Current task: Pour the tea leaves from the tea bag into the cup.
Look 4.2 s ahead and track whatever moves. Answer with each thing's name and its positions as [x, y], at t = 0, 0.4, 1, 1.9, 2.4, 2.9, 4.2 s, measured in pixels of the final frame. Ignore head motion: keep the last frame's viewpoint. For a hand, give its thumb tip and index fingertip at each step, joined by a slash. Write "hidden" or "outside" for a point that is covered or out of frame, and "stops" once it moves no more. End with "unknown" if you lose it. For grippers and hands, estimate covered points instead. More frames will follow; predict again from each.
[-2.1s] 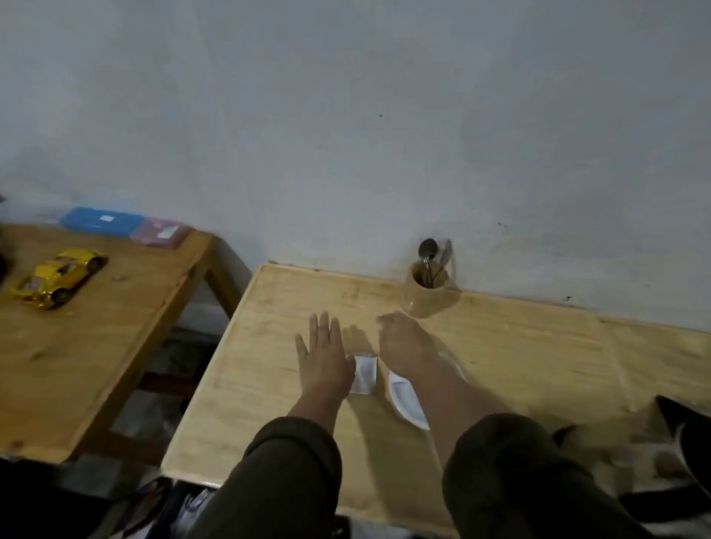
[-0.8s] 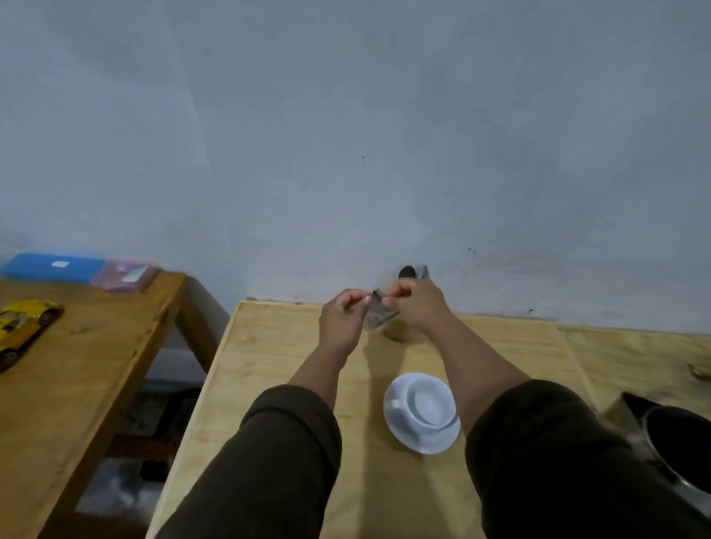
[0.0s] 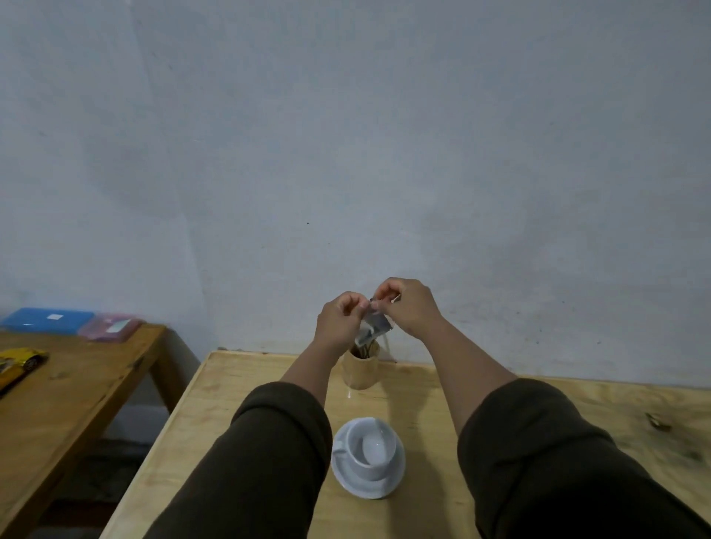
silver foil tea sachet: [373, 325] [379, 328] [376, 341] [356, 411] [360, 440] [368, 434] [372, 423]
left hand: [365, 301]/[370, 308] [371, 303]/[381, 310] [374, 329]/[381, 329] [357, 395]/[362, 405] [346, 416]/[344, 421] [359, 402]/[357, 420] [364, 394]/[363, 421]
right hand: [373, 304]/[373, 302] [383, 305]/[381, 305] [386, 318]/[379, 322] [377, 412]/[377, 416] [375, 443]/[370, 435] [382, 439]/[376, 432] [388, 428]/[385, 439]

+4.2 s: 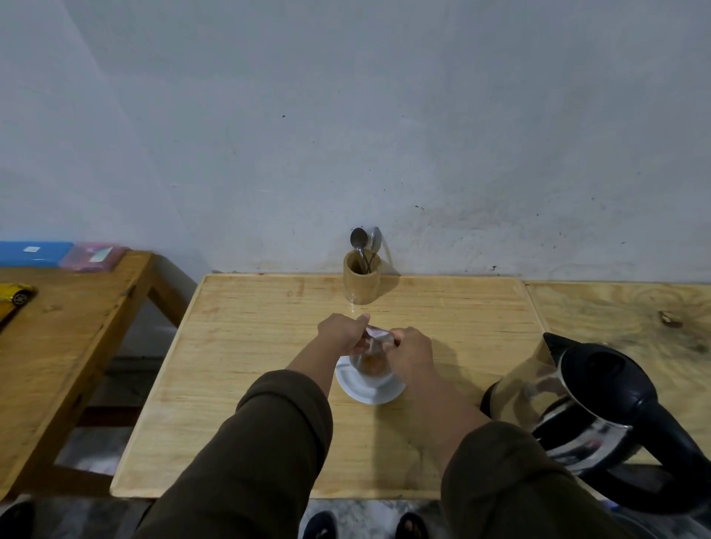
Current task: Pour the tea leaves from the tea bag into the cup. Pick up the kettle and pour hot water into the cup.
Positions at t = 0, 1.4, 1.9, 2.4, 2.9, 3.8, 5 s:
silver foil tea sachet: [375, 339] [306, 352] [311, 369] [306, 364] stops
steel electric kettle with black handle: [578, 411] [578, 411] [578, 411] [578, 411] [578, 411] [555, 403] [472, 394]
left hand: [366, 311]/[366, 337] [287, 359]/[289, 356] [292, 382]/[290, 378] [300, 386]/[296, 383] [428, 463]/[410, 447] [428, 465]/[410, 449] [340, 352]/[339, 364]
right hand: [392, 343]/[389, 355] [320, 365]/[312, 363] [322, 384]/[321, 384] [328, 370]/[324, 369] [512, 407]/[501, 384] [661, 468]/[656, 448] [499, 356]/[495, 337]

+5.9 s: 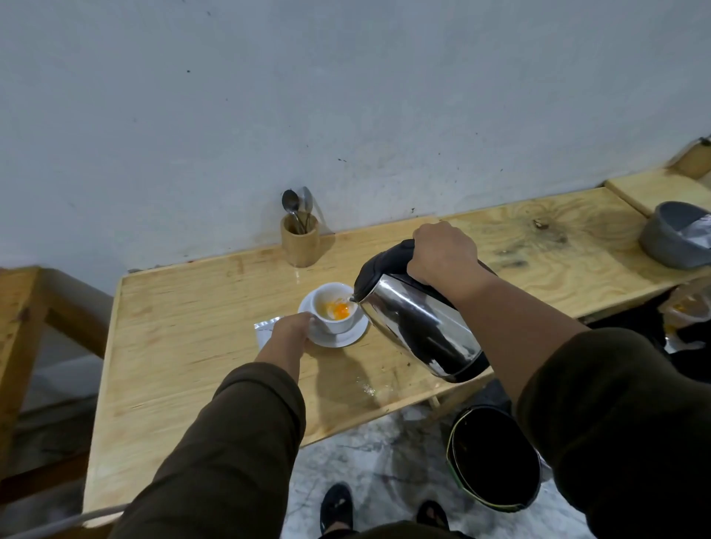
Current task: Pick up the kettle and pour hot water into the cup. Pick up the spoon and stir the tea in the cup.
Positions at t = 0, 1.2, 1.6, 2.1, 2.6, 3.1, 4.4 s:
steel electric kettle with black handle: [422, 315] [423, 315] [421, 315] [438, 306] [490, 292] [499, 295] [509, 292]
left hand: [314, 316]/[309, 322] [316, 317]/[310, 321] [322, 316]/[305, 324] [318, 331]/[313, 337] [401, 365]/[392, 368] [433, 374]/[401, 360] [333, 344]/[309, 344]
right hand: [424, 254]/[421, 247] [424, 255]/[421, 245] [428, 254]/[426, 246] [478, 261]/[476, 254] [560, 295]/[554, 282] [569, 307]/[569, 296] [398, 282]/[391, 278]

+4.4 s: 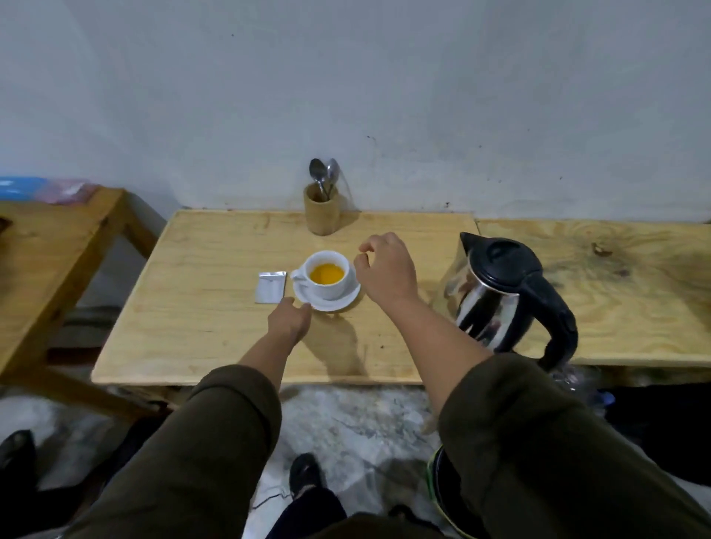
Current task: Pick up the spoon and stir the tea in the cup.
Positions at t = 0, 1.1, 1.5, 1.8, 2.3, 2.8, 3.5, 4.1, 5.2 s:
metal spoon: [330, 183] [331, 181] [333, 182] [336, 155] [345, 195] [339, 254] [327, 258] stops
left hand: [307, 302]/[291, 299] [306, 263]/[302, 267] [303, 267]/[302, 270] [302, 265]/[302, 274] [299, 267]/[300, 272] stops
right hand: [365, 254]/[363, 250] [316, 193]/[321, 201] [315, 189]/[323, 194] [327, 169]/[324, 163] [337, 178]/[344, 191] [329, 242]/[335, 248] [329, 248]/[325, 252] stops

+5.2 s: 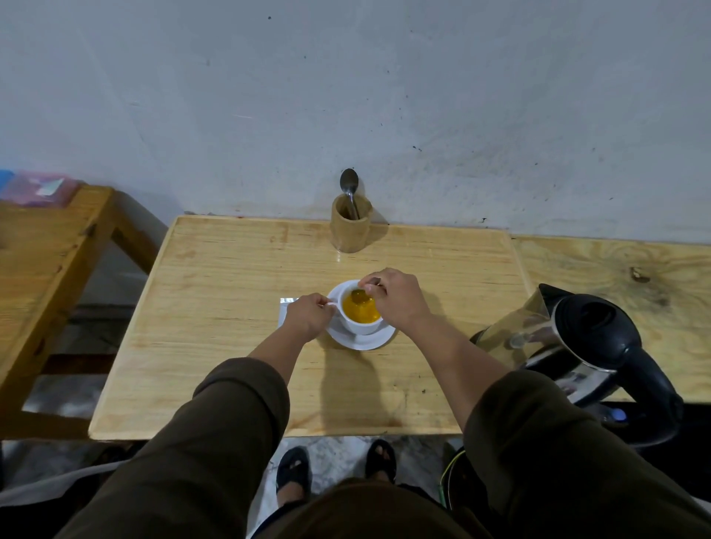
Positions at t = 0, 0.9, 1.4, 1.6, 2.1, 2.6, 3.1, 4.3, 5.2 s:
metal spoon: [368, 289] [374, 288] [375, 290] [367, 289] [367, 290] [371, 287] [373, 288] [374, 352] [423, 337]
left hand: [333, 302]/[328, 302] [334, 302]/[329, 303] [333, 302]/[328, 303] [333, 302]/[328, 304] [333, 302]/[328, 303] [333, 302]/[329, 302] [333, 301]/[328, 303] [334, 317]/[327, 299] [354, 339]/[333, 320]
right hand: [370, 284]/[363, 288] [376, 282]/[372, 287] [375, 283]/[372, 289] [369, 284]/[361, 288] [370, 284]/[361, 289] [375, 281]/[367, 287] [376, 282]/[371, 289] [374, 367]/[370, 363] [422, 354]/[425, 351]

